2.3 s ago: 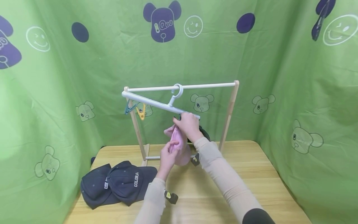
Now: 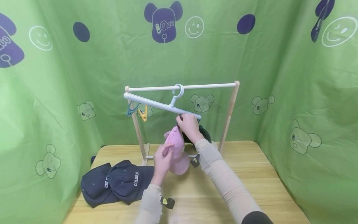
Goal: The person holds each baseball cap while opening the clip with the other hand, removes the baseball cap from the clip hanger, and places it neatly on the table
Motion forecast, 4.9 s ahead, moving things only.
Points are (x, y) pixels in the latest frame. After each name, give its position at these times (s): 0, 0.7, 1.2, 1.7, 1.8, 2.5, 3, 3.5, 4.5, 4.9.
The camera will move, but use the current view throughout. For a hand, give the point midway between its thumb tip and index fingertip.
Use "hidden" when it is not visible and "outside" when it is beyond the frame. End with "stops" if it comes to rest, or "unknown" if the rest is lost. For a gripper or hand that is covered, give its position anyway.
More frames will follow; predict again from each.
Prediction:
pink baseball cap: (177, 149) (175, 157) (173, 156) (172, 157) (172, 157) (169, 158) (167, 160) (165, 162) (164, 166) (163, 167)
left hand: (182, 147) (179, 149) (177, 149) (176, 149) (175, 150) (172, 150) (170, 152) (169, 155) (167, 160) (165, 162)

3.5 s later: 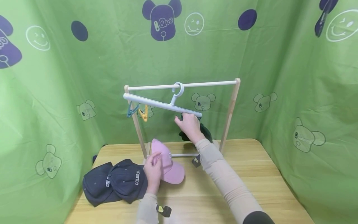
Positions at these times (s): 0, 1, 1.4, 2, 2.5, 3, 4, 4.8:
pink baseball cap: (166, 162) (165, 165) (164, 167) (163, 169) (162, 170) (162, 171) (161, 173) (161, 174)
left hand: (169, 154) (168, 159) (166, 161) (165, 164) (163, 166) (162, 169) (160, 173) (160, 176)

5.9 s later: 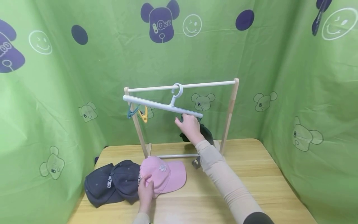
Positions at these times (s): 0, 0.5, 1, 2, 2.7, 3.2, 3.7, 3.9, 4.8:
left hand: (161, 177) (158, 178) (153, 177) (154, 170) (160, 165) (166, 158) (171, 156) (173, 155) (183, 154)
right hand: (188, 121) (188, 121) (188, 120) (187, 121) (187, 121) (188, 122) (192, 123) (195, 125) (208, 120)

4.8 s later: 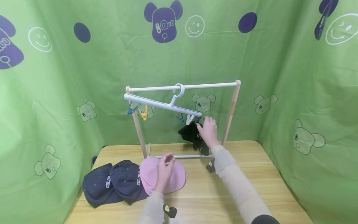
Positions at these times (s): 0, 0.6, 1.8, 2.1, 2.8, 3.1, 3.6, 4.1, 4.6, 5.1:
dark green baseball cap: (193, 136) (195, 136) (195, 136) (193, 135) (192, 137) (192, 138) (191, 139) (192, 139) (192, 141) (195, 146)
pale blue clip hanger: (171, 107) (171, 107) (167, 106) (165, 106) (159, 109) stops
left hand: (183, 155) (188, 153) (193, 152) (194, 150) (197, 148) (198, 147) (202, 144) stops

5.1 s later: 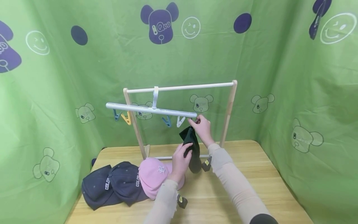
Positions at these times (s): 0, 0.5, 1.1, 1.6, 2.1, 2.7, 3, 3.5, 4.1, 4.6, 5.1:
dark green baseball cap: (192, 145) (193, 148) (192, 149) (191, 149) (191, 150) (190, 150) (190, 150) (190, 150) (190, 150) (189, 161) (189, 161)
left hand: (200, 146) (200, 146) (200, 147) (198, 148) (197, 148) (196, 149) stops

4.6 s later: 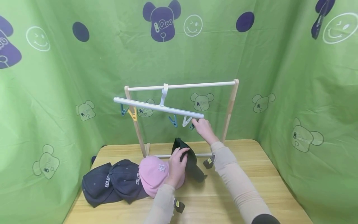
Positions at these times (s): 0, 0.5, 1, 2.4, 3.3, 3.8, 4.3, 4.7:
dark green baseball cap: (190, 159) (190, 160) (191, 160) (192, 163) (190, 168) (189, 170) stops
pale blue clip hanger: (162, 108) (162, 108) (162, 109) (175, 106) (181, 106) stops
left hand: (196, 150) (196, 150) (198, 150) (197, 156) (191, 165) (186, 168) (185, 170) (183, 172)
right hand: (203, 122) (204, 122) (205, 124) (217, 126) (221, 128) stops

